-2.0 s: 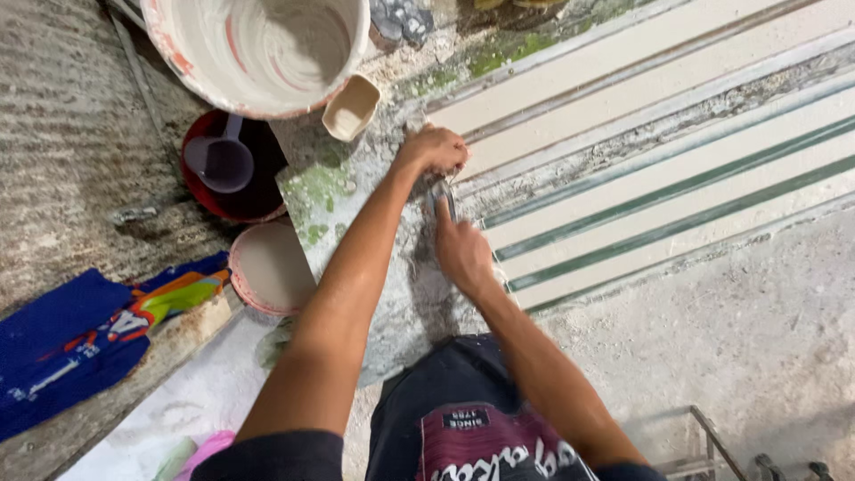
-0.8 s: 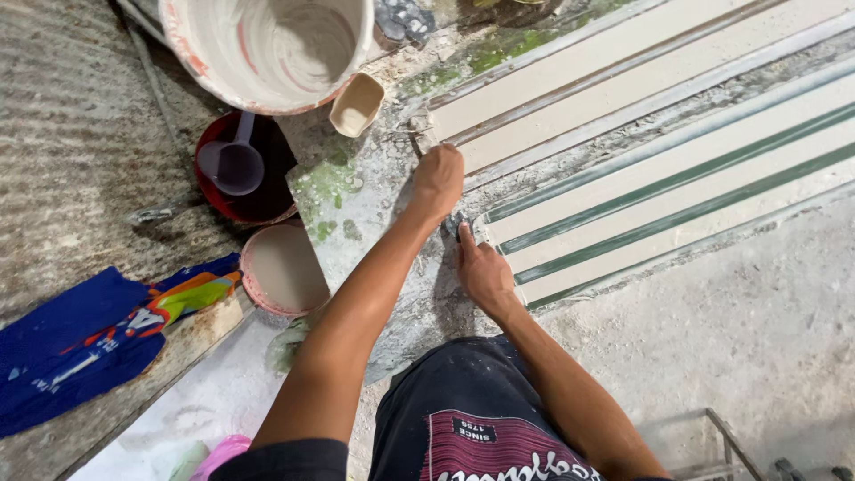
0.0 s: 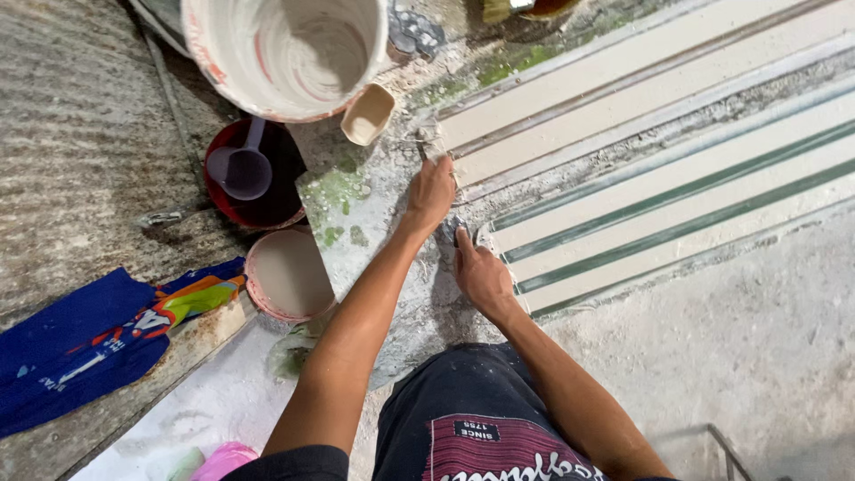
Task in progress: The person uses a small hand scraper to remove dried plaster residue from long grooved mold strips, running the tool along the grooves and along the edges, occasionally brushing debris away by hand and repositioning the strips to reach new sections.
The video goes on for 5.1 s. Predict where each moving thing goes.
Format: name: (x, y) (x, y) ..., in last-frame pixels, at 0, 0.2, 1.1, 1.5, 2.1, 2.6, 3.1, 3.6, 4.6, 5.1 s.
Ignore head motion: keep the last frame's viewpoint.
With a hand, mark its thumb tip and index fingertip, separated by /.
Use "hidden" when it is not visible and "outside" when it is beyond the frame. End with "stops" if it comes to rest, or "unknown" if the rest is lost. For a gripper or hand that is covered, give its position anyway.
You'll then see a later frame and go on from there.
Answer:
small metal hand scraper with a worn wooden, red-tipped handle: (462, 243) (462, 240) (461, 173) (455, 200) (445, 171) (452, 182) (445, 186) (461, 189) (455, 162) (465, 154)
left hand: (450, 170)/(445, 165) (446, 172)/(443, 172) (456, 217)/(451, 219) (421, 146)/(428, 120) (421, 138)/(421, 137) (421, 158)/(414, 151) (469, 118)/(459, 119) (439, 139)/(428, 153) (436, 147)/(432, 146) (431, 150)/(435, 144)
right hand: (458, 252)/(461, 229) (457, 250)/(459, 227) (454, 185)/(459, 170) (455, 199)/(450, 170) (443, 189)/(441, 167) (455, 204)/(451, 171) (446, 201)/(439, 168) (455, 193)/(453, 182) (444, 166)/(448, 144) (457, 153)/(452, 135)

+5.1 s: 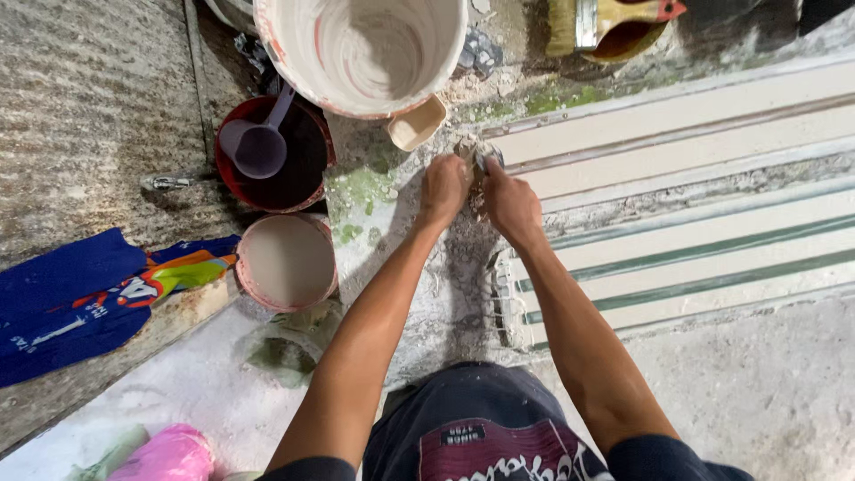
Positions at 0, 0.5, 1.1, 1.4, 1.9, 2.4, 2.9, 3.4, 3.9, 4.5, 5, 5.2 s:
small metal hand scraper with a worn wooden, red-tipped handle: (496, 175) (491, 164) (487, 164) (487, 164) (531, 180) (484, 238) (476, 189) (475, 198) (465, 239) (449, 203) (456, 208) (445, 215)
left hand: (461, 165)/(465, 159) (481, 186)/(479, 184) (470, 164)/(475, 180) (474, 159)/(479, 174) (472, 176)/(470, 195) (502, 185)/(496, 184) (482, 141)/(485, 129) (411, 265)/(406, 267) (372, 295)/(369, 300) (369, 316)/(364, 303) stops
right hand: (488, 173)/(485, 154) (482, 166)/(481, 155) (475, 174)/(478, 163) (476, 171)/(478, 169) (523, 185)/(522, 164) (474, 235)/(480, 212) (465, 192)/(468, 168) (463, 194)/(473, 178) (447, 238)/(460, 210) (430, 187)/(430, 174) (431, 184)/(441, 183) (432, 214)/(432, 194)

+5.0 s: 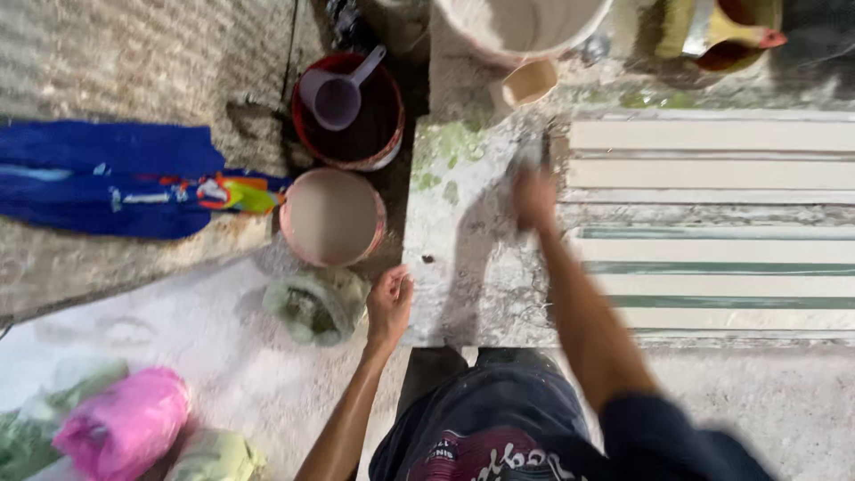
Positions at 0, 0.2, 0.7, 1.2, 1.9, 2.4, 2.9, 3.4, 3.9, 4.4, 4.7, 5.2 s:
small metal hand scraper with a worn wooden, red-tipped handle: (526, 187) (513, 192) (488, 190) (496, 144) (592, 217) (805, 225) outside outside outside outside outside outside
left hand: (411, 277)/(406, 266) (414, 275)/(408, 263) (416, 266)/(410, 253) (402, 276)/(388, 260) (421, 254)/(397, 229) (519, 287)/(501, 269) (716, 248)/(700, 220) (816, 207)/(802, 193) outside outside outside outside
right hand: (509, 159)/(516, 162) (501, 188)/(504, 170) (474, 182)/(474, 167) (480, 139)/(498, 125) (641, 192)/(625, 194) (838, 189)/(821, 199) outside outside outside outside outside outside

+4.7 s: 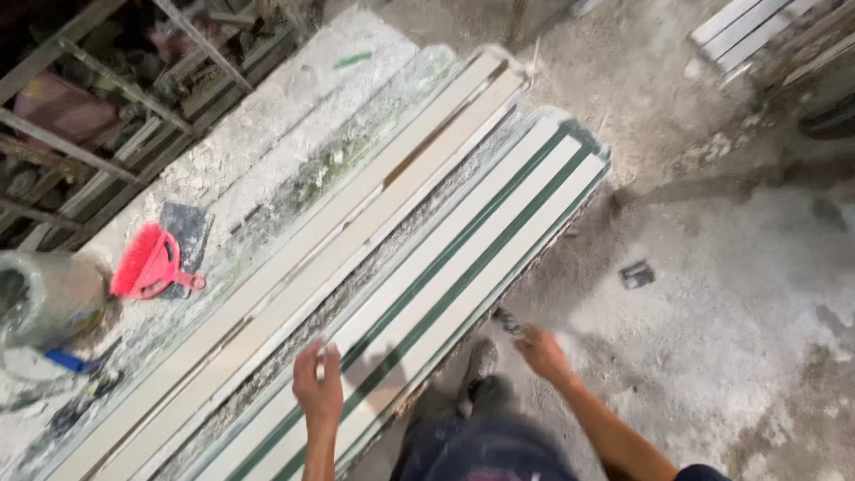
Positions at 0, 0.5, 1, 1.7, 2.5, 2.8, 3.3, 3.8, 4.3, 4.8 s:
small metal hand scraper with a worn wooden, red-tipped handle: (524, 337) (604, 211) (533, 106) (544, 107) (503, 69) (535, 85) (547, 89) (553, 107) (520, 47) (481, 67)
left hand: (331, 353)/(322, 346) (396, 239)/(377, 225) (425, 176)/(387, 166) (433, 179)/(385, 167) (436, 175)/(386, 172) (436, 177)/(385, 175) (435, 177)/(384, 172) (436, 178)/(385, 170) (439, 178)/(389, 169) (443, 177)/(391, 168)
right hand: (510, 334)/(518, 322) (589, 208)/(601, 185) (527, 108)/(530, 108) (531, 99)/(520, 90) (493, 63)/(486, 61) (523, 75)/(515, 75) (540, 88)/(538, 94) (533, 92)/(534, 97) (505, 63)/(494, 62) (480, 82)/(469, 83)

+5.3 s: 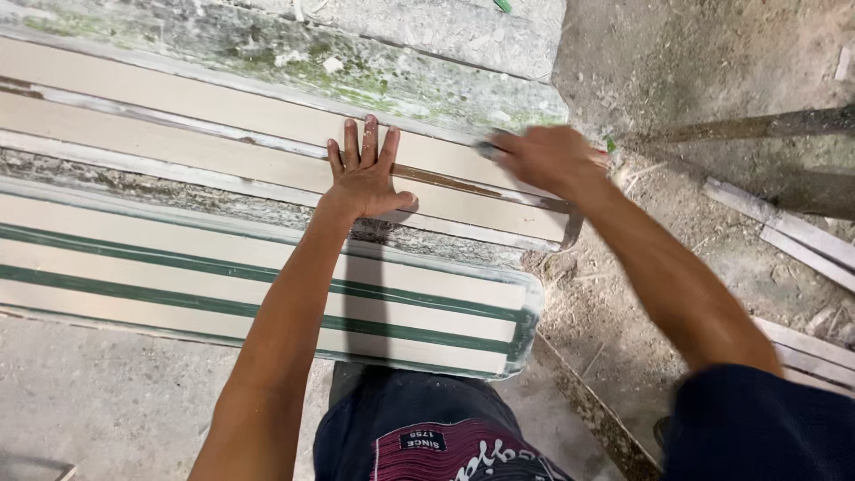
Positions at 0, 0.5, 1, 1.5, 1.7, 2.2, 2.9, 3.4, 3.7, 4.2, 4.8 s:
small metal hand scraper with a worn wooden, red-tipped handle: (525, 154) (494, 143) (519, 152) (554, 153) (422, 112) (489, 141) (404, 121) (410, 127) (293, 91) (270, 75) (229, 71)
left hand: (413, 202)/(393, 129) (417, 201)/(399, 129) (307, 152)/(220, 107) (322, 166)/(230, 112) (324, 165)/(233, 112) (326, 166)/(239, 113) (327, 165)/(239, 112) (330, 169)/(246, 113) (323, 177)/(262, 116) (173, 131)/(74, 82) (177, 140)/(70, 81)
right hand: (508, 167)/(507, 151) (471, 155)/(468, 137) (483, 160)/(482, 140) (509, 157)/(509, 138) (394, 125)/(395, 108) (446, 148)/(453, 133) (375, 131)/(378, 118) (371, 133)/(374, 118) (264, 103)/(274, 86) (239, 88)/(251, 77) (203, 84)/(215, 72)

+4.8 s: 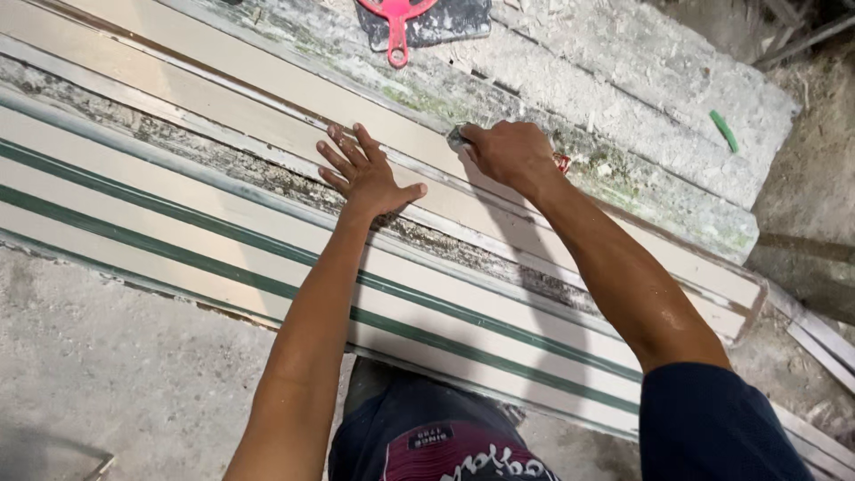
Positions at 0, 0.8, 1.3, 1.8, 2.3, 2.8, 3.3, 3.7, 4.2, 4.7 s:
small metal hand scraper with a worn wooden, red-tipped handle: (494, 147) (541, 175) (487, 140) (433, 97) (417, 108) (482, 199) (487, 194) stops
left hand: (424, 191)/(351, 126) (429, 191)/(356, 128) (431, 191)/(359, 129) (439, 198)/(376, 138) (436, 206)/(382, 138) (423, 201)/(364, 131) (415, 194)/(353, 125) (405, 189)/(342, 118) (406, 191)/(348, 122) (372, 158)/(323, 101)
right hand: (474, 155)/(475, 142) (505, 168)/(501, 155) (459, 142)/(452, 129) (401, 107)/(412, 98) (386, 114)/(393, 101) (462, 189)/(471, 165) (447, 362)/(442, 348) (438, 445)/(438, 429) (424, 423)/(430, 412) (484, 207)/(495, 188)

